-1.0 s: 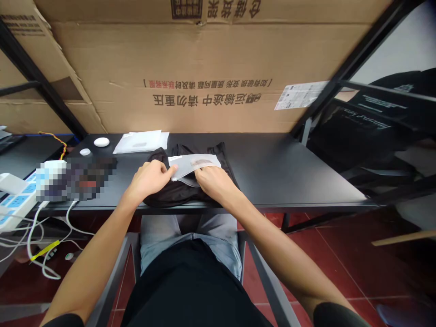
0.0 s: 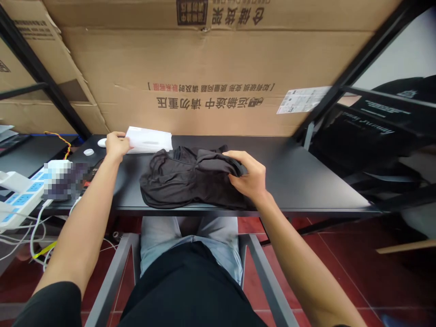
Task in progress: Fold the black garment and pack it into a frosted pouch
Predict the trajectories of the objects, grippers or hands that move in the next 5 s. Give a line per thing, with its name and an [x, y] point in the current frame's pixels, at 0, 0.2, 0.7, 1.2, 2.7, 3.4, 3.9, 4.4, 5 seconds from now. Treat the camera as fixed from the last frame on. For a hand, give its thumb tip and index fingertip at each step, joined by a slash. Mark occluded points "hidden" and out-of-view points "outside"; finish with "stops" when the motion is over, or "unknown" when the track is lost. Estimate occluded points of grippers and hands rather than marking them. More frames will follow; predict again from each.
black garment: [221, 167] [219, 166] [207, 173] [216, 173] [222, 173] [203, 174] [193, 170] [193, 169] [197, 182]
left hand: [131, 138]/[126, 133] [135, 139]/[125, 124] [199, 179]/[208, 161] [206, 172]/[214, 170] [211, 158]/[220, 159] [184, 170]/[190, 164] [157, 160]/[156, 158] [159, 158]/[159, 158] [153, 204]/[160, 189]
right hand: [229, 168]/[223, 157] [232, 168]/[223, 158] [219, 180]/[213, 168] [230, 174]/[221, 167] [222, 191]/[225, 175] [228, 176]/[227, 172] [231, 174]/[235, 174] [228, 161]/[226, 159] [240, 206]/[242, 201]

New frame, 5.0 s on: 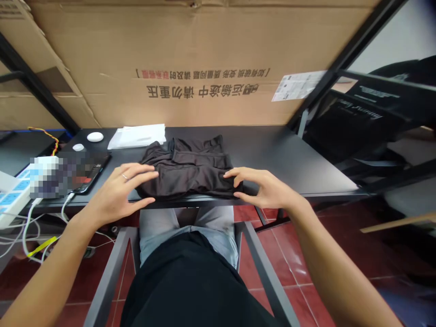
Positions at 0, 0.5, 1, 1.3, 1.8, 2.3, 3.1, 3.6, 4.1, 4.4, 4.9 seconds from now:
left hand: [148, 197]/[154, 181] [172, 162]/[176, 157] [172, 135]/[172, 127] [177, 169]/[171, 155] [174, 172]/[168, 156] [174, 174]/[170, 157] stops
right hand: [236, 194]/[237, 190] [224, 167]/[222, 165] unknown

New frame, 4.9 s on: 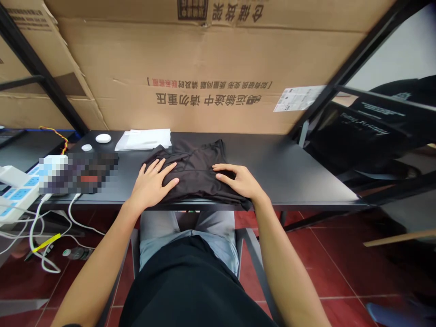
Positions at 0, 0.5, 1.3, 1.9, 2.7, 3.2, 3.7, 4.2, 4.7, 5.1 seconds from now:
black garment: [193, 171] [194, 171] [195, 171] [195, 171] [197, 172] [196, 177] [197, 176] [194, 171] [192, 162] [186, 163]
left hand: [177, 178]/[176, 163] [176, 178]/[175, 163] [177, 178]/[176, 163] [177, 178]/[176, 163] [180, 143]/[179, 139] [174, 167]/[178, 166] [153, 199]/[158, 195] [155, 168]/[154, 167] [158, 147]/[159, 143] [145, 169]/[152, 159]
right hand: [216, 175]/[212, 171] [216, 174]/[213, 171] [216, 173]/[213, 170] [216, 173]/[213, 170] [216, 143]/[216, 141] [227, 170]/[223, 170] [236, 201]/[234, 198] [234, 192]/[232, 190] [224, 155]/[224, 152] [219, 167]/[212, 166]

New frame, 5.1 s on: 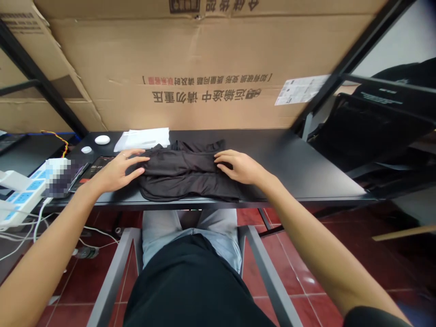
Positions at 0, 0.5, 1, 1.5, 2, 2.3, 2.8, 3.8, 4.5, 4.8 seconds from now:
black garment: [184, 162] [181, 162] [189, 159] [197, 163] [198, 164] [211, 166] [204, 162] [196, 162] [215, 154] [215, 155]
left hand: [142, 169]/[150, 159] [140, 172]/[147, 164] [164, 143]/[172, 141] [184, 151]/[174, 157] [184, 153]/[176, 157] [214, 159]/[210, 152] [202, 159]/[191, 163] [198, 151]/[199, 153] [147, 147]/[146, 145] [143, 145]/[143, 145]
right hand: [218, 164]/[211, 164] [180, 176]/[171, 170] [185, 179]/[176, 171] [216, 169]/[201, 167] [200, 177]/[185, 171] [222, 165]/[213, 161] [219, 171]/[206, 166] [210, 165]/[184, 142] [230, 160]/[206, 144] [231, 161]/[206, 146]

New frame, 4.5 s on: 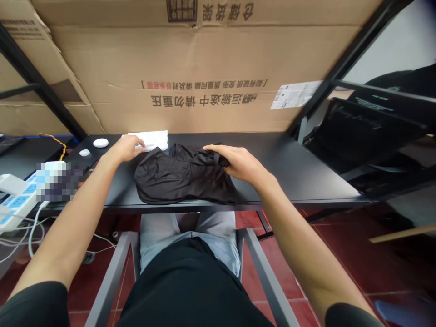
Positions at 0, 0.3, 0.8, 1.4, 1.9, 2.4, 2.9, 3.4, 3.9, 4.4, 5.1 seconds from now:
black garment: [213, 158] [213, 159] [227, 146] [189, 178] [190, 173] [197, 167] [190, 168] [191, 171] hidden hidden hidden
frosted white pouch: [149, 140] [148, 140] [173, 142] [191, 158] [192, 152] [194, 155] [188, 159] [188, 162] [188, 158] [180, 161] [192, 166]
left hand: [146, 151]/[144, 149] [142, 149]/[142, 149] [164, 145]/[162, 142] [181, 173]/[182, 173] [173, 165]/[182, 160] [188, 164]/[191, 157] [176, 167]/[177, 155] [169, 168]/[162, 177] [170, 170]/[161, 177] [162, 167]/[153, 171] [176, 180]/[175, 171]
right hand: [228, 164]/[204, 149] [228, 166]/[204, 151] [234, 151]/[225, 136] [199, 182]/[182, 180] [208, 174]/[187, 168] [206, 162]/[203, 167] [202, 170]/[197, 172] [208, 171]/[206, 170] [171, 176]/[171, 174] [202, 167]/[205, 173] [218, 171]/[212, 164]

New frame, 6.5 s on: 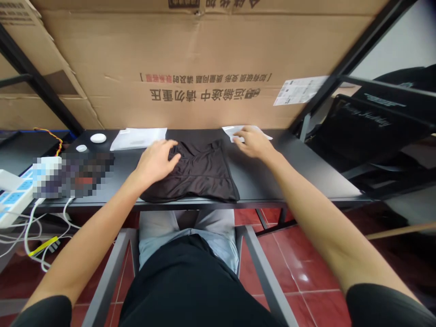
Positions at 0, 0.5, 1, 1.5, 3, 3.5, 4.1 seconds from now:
black garment: [192, 171] [193, 171] [193, 176] [194, 175] [179, 162] [195, 162] [195, 162]
left hand: [178, 154]/[177, 143] [177, 141]/[180, 140] [172, 169]/[176, 169] [156, 197]/[161, 193] [138, 167]/[147, 163] [181, 151]/[192, 154] [178, 159]/[168, 174]
right hand: [234, 138]/[233, 134] [221, 140]/[221, 140] [228, 173]/[226, 173] [227, 200]/[223, 196] [185, 173]/[171, 168] [211, 154]/[199, 150] [212, 165]/[199, 153]

